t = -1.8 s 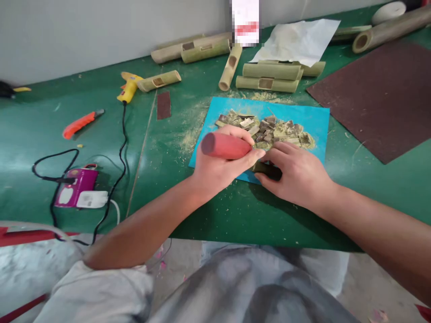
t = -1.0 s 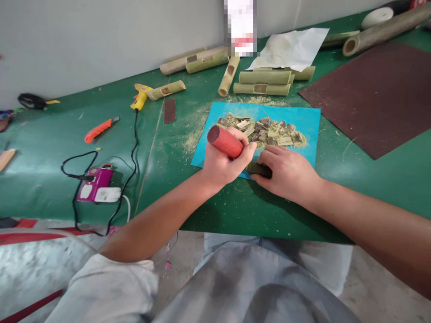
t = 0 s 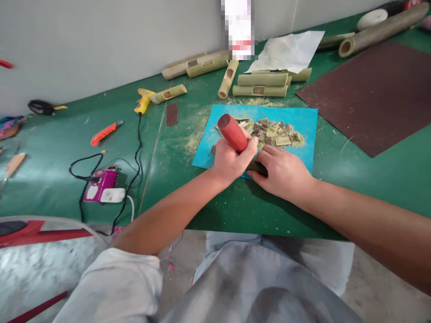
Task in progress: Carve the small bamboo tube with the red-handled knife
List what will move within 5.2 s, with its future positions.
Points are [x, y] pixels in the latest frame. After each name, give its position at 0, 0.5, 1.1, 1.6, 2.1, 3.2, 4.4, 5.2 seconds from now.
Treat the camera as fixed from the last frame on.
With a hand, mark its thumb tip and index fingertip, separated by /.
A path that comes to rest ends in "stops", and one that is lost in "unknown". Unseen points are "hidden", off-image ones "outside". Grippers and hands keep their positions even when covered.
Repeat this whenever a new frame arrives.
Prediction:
left hand: [257, 139]/[249, 150] [263, 132]/[248, 149] [259, 135]/[245, 151] [266, 127]/[250, 147] [263, 133]/[248, 149] [259, 139]/[242, 154] [253, 133]/[246, 149] [261, 134]/[242, 153]

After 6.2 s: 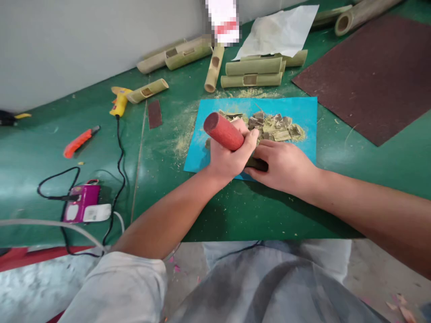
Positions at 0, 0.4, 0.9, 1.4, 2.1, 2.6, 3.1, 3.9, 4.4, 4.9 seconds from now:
red-handled carving knife: [226, 134] [235, 134] [221, 128] [207, 119] [213, 124] [218, 132] [221, 137] [216, 154] stops
left hand: [261, 129]/[244, 149] [260, 133]/[239, 153] [255, 124]/[244, 145] [253, 109]/[241, 137] [251, 138]/[246, 143] [249, 151]/[248, 147] [252, 161]/[249, 154] [245, 168]/[247, 158] [244, 166]/[246, 158] [242, 160]/[244, 161]
right hand: [250, 167]/[254, 165] [251, 166]/[259, 168] [251, 168]/[258, 167] [263, 159]/[258, 155] [269, 159]/[257, 153] [257, 163]/[254, 157] [259, 163]/[254, 158] [260, 162]/[254, 158] [257, 163]/[254, 158] [256, 164]/[255, 157]

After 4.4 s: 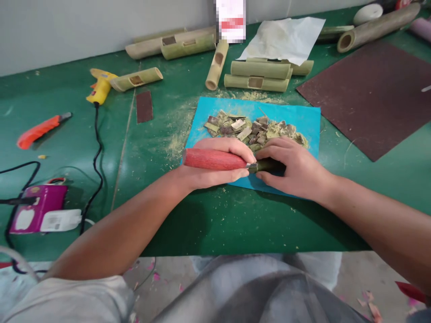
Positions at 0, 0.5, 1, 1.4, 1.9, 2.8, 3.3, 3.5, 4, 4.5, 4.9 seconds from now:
red-handled carving knife: [218, 161] [218, 162] [197, 152] [210, 156] [218, 164] [194, 158] [215, 163] [216, 163] [203, 164] [196, 168] [213, 161]
left hand: [248, 174]/[251, 166] [244, 167]/[248, 169] [239, 161]/[228, 167] [248, 168]/[245, 159] [252, 177]/[251, 169] [238, 158]/[233, 166] [251, 175]/[248, 165] [252, 178]/[249, 167] [240, 167]/[239, 172] [236, 162]/[228, 171] [251, 174]/[247, 167]

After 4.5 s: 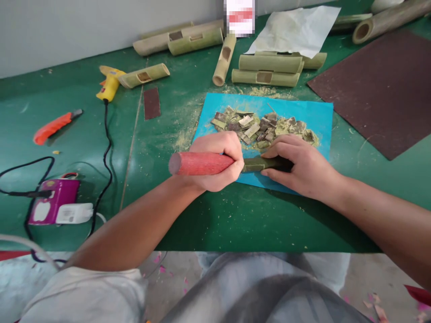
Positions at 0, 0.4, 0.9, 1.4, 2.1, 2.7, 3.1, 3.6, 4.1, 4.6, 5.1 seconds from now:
red-handled carving knife: [205, 164] [221, 157] [225, 160] [213, 155] [211, 151] [226, 160] [227, 160] [228, 160] [232, 178] [215, 171] [204, 162]
small dark green bamboo tube: [255, 164] [262, 164] [262, 164] [257, 164] [256, 164] [266, 163] [266, 164] [267, 164] [269, 165] [257, 165] [255, 165]
left hand: [245, 159]/[237, 168] [261, 172]/[256, 164] [260, 172]/[260, 167] [253, 161]/[248, 168] [252, 157]/[245, 159] [266, 175]/[260, 169] [265, 174]/[260, 169] [265, 174]/[262, 169] [264, 174]/[263, 176] [250, 165]/[245, 173] [247, 164]/[236, 173]

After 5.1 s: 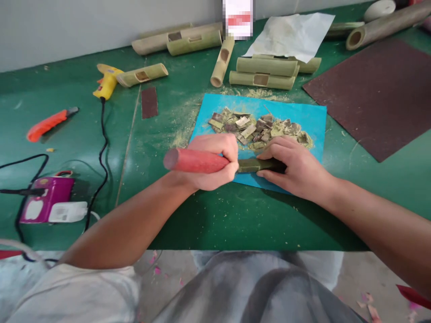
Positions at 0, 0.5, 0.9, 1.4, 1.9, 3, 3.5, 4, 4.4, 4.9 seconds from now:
red-handled carving knife: [200, 161] [206, 151] [199, 148] [195, 140] [190, 137] [216, 160] [218, 160] [218, 159] [219, 160] [209, 158]
left hand: [243, 164]/[232, 173] [247, 158]/[240, 159] [242, 144]/[237, 151] [234, 133]/[228, 149] [233, 128]/[226, 143] [248, 166]/[249, 160] [250, 167]/[250, 161] [250, 164]/[251, 159] [254, 170]/[254, 162] [244, 157]/[241, 163]
right hand: [260, 170]/[261, 165] [259, 169]/[258, 164] [261, 164]/[254, 158] [263, 161]/[256, 160] [263, 160]/[255, 157] [263, 165]/[257, 161] [263, 166]/[257, 162] [263, 166]/[256, 162] [258, 167]/[253, 161] [257, 168]/[254, 163]

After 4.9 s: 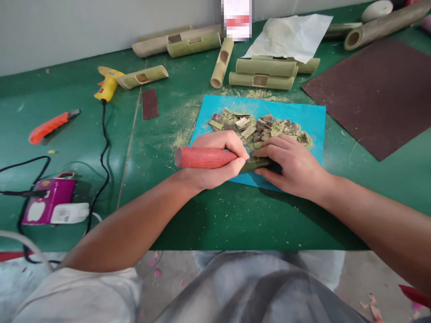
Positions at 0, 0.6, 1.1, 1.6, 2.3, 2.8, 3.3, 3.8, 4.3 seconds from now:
red-handled carving knife: [209, 159] [199, 163] [220, 166] [222, 162] [199, 158] [222, 158] [210, 157] [201, 165] [198, 157]
left hand: [244, 158]/[242, 164] [240, 161]/[238, 162] [256, 176]/[256, 165] [255, 161]/[255, 164] [234, 150]/[234, 160] [252, 160]/[255, 161] [243, 155]/[241, 165] [235, 157]/[232, 169] [232, 152]/[233, 163]

